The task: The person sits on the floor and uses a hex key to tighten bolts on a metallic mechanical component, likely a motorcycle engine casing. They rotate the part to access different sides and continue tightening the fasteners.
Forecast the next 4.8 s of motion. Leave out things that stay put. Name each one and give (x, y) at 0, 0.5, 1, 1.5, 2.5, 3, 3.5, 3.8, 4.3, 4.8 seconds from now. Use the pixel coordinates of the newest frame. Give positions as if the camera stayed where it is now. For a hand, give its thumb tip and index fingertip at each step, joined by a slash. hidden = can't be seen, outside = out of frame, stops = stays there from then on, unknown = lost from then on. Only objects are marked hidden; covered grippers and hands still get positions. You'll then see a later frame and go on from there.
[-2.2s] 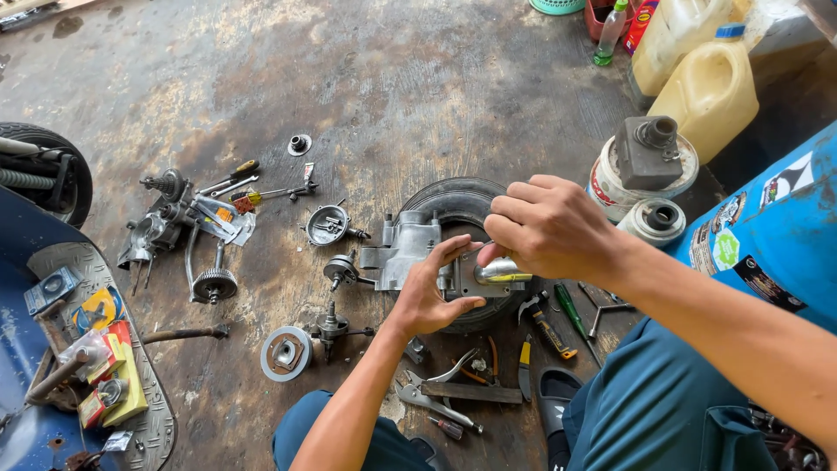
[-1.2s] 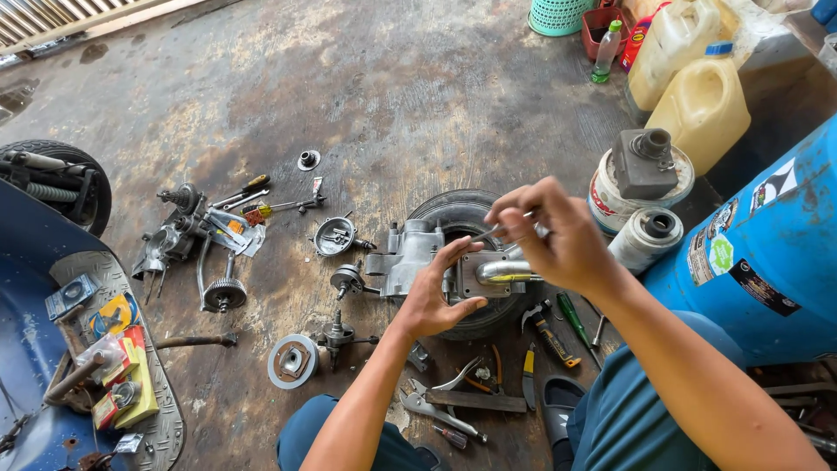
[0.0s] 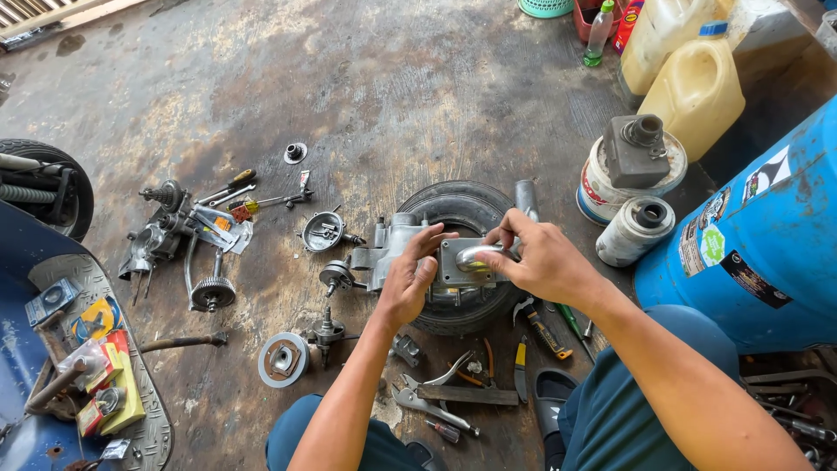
silver L-shaped hex key: (511, 247) (503, 256) (494, 270) (495, 305) (388, 308) (345, 321) (342, 329) (381, 332) (606, 305) (604, 310)
silver engine casing with chrome intake pipe: (432, 256) (427, 261) (429, 265) (437, 281) (429, 279) stops
small metal bolt: hidden hidden hidden hidden hidden hidden (327, 366) (311, 341) (465, 288) (498, 299)
left hand: (432, 259)/(445, 225) (437, 268)/(449, 233) (444, 279)/(457, 252) (452, 300)/(458, 276) (310, 317)/(316, 313) (336, 365)/(332, 358) (326, 368)/(321, 364) (308, 350)/(311, 338) (458, 297)/(460, 282) (489, 301)/(496, 289)
right hand: (487, 257)/(508, 247) (485, 277)/(497, 260) (484, 284)/(493, 279) (489, 311)/(500, 313) (362, 307)/(354, 328) (325, 318)/(323, 340) (319, 321)/(320, 345) (346, 326)/(343, 339) (603, 308)/(616, 283) (593, 316)/(607, 291)

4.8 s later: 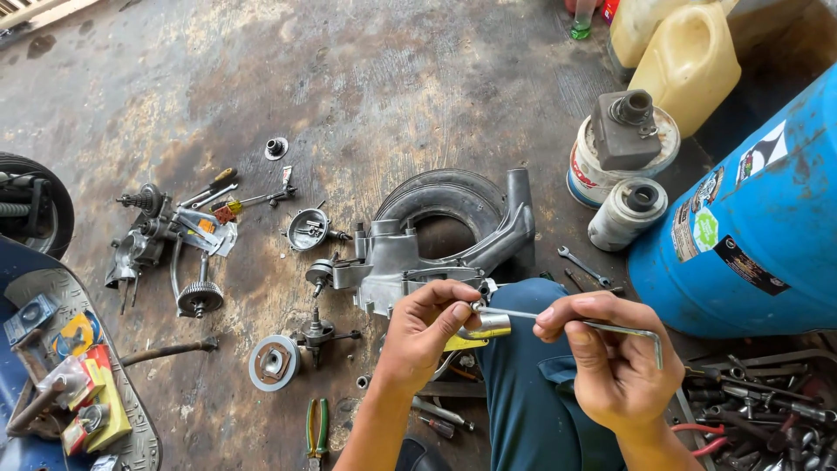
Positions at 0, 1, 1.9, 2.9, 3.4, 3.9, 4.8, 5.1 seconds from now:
silver L-shaped hex key: (582, 323) (587, 298) (544, 321) (549, 337) (554, 344) (552, 338) (543, 335) (550, 340)
small metal bolt: (476, 307) (496, 300) (492, 308) hidden hidden hidden hidden hidden
left hand: (467, 311)/(474, 297) (487, 309)/(465, 274) (486, 345)/(480, 292) (472, 316)/(496, 314) (497, 321)/(507, 308) (484, 288)/(498, 284) (506, 318)/(513, 312) (508, 319)/(516, 313)
right hand: (571, 328)/(585, 303) (517, 304)/(523, 301) (497, 313)/(499, 311) (493, 319)/(519, 325) (527, 337)/(517, 328) (524, 336)/(520, 326) (510, 345)/(526, 329) (514, 337)/(512, 326)

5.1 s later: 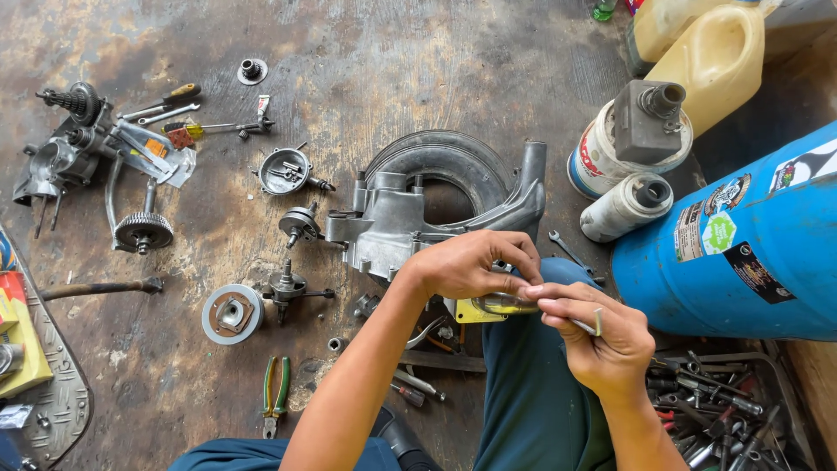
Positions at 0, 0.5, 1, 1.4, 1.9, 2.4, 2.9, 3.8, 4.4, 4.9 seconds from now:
silver L-shaped hex key: (579, 323) (556, 308) (547, 303) (550, 308) (553, 311) (581, 345) (561, 312) (558, 306) (575, 327) (566, 309)
left hand: (529, 296)/(536, 290) (534, 297)/(538, 296) (496, 335)/(501, 267) (496, 340)/(500, 255) (484, 326)/(484, 265) (490, 323)/(480, 267) stops
right hand: (539, 316)/(540, 304) (600, 345)/(575, 326) (620, 344)/(577, 342) (557, 362)/(570, 342) (548, 339)/(580, 315) (575, 372)/(569, 336) (560, 330)/(564, 304) (551, 319)/(544, 303) (582, 349)/(569, 330) (556, 322)/(561, 299)

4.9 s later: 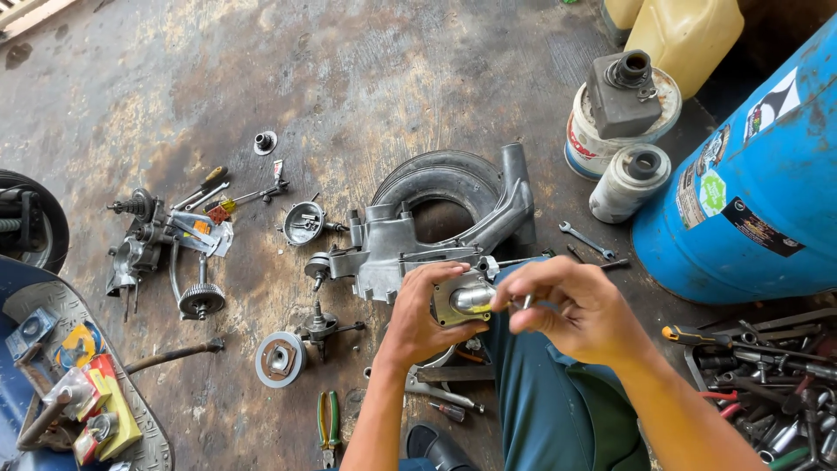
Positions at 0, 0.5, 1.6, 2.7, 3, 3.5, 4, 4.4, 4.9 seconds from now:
silver L-shaped hex key: (523, 302) (521, 322) (520, 297) (504, 289) (514, 309) (527, 323) (526, 333) (525, 341) (552, 339)
right hand: (517, 316)/(516, 294) (511, 356)/(511, 268) (508, 306)/(506, 297) (511, 302)/(547, 326) (537, 339)/(514, 321) (531, 354)/(514, 331) (537, 367)/(524, 357) (509, 358)/(530, 341) (542, 354)/(519, 346)

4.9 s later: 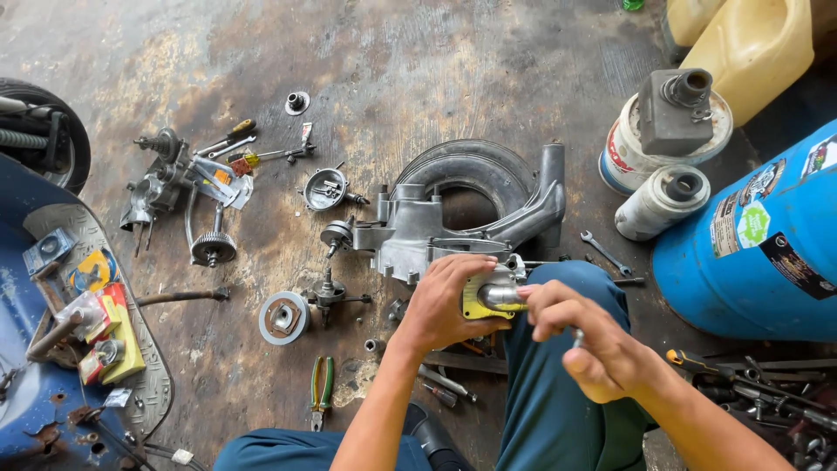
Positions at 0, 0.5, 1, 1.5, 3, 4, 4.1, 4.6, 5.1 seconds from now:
silver L-shaped hex key: (577, 339) (468, 245) (385, 265) (374, 257) (550, 289) (522, 327) (516, 329) (524, 330) (519, 340)
small metal bolt: hidden (286, 348) hidden hidden (457, 296) (442, 311) stops
left hand: (502, 322)/(491, 262) (491, 329)/(461, 257) (349, 304)/(352, 301) (364, 310)/(358, 308) (467, 310)/(468, 277) (473, 313)/(468, 251) (472, 312)/(466, 250) (472, 315)/(457, 257) (478, 312)/(468, 301)
right hand: (566, 350)/(540, 340) (470, 248)/(445, 269) (411, 255)/(398, 278) (397, 254)/(393, 275) (501, 309)/(487, 291) (479, 315)/(473, 312) (477, 317)/(471, 314) (488, 313)/(474, 305) (479, 313)/(477, 306)

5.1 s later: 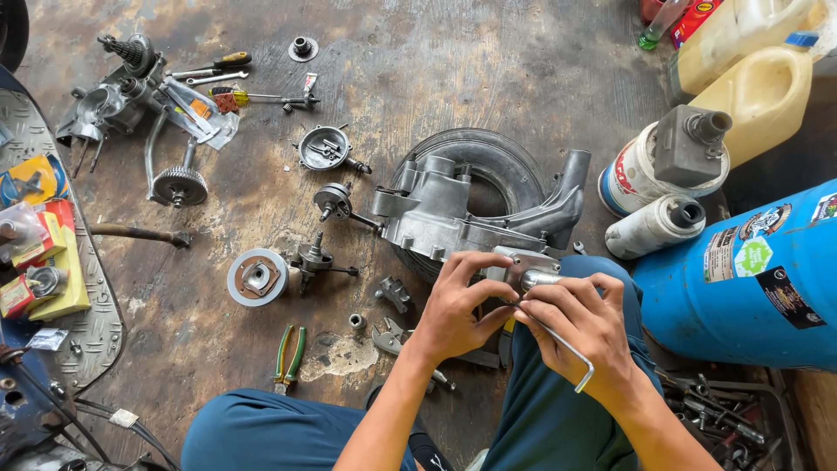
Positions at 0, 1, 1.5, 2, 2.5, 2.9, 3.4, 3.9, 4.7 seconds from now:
silver L-shaped hex key: (562, 343) (558, 331) (575, 300) (576, 305) (562, 293) (565, 299) (561, 298) (576, 308) (585, 309)
small metal bolt: (515, 304) (529, 288) stops
left hand: (513, 309)/(510, 297) (522, 310)/(519, 265) (523, 289)/(522, 242) (516, 284)/(522, 261) (533, 280)/(522, 274) (529, 277)/(532, 276) (536, 287)/(518, 253) (538, 291)/(515, 228) (531, 291)/(509, 228)
right hand: (519, 311)/(521, 304) (550, 335)/(582, 338) (547, 300)/(568, 301) (539, 297)/(542, 301) (538, 293)/(549, 301) (527, 298)/(527, 289) (568, 306)/(589, 314) (557, 316)/(573, 240) (599, 330)/(574, 304)

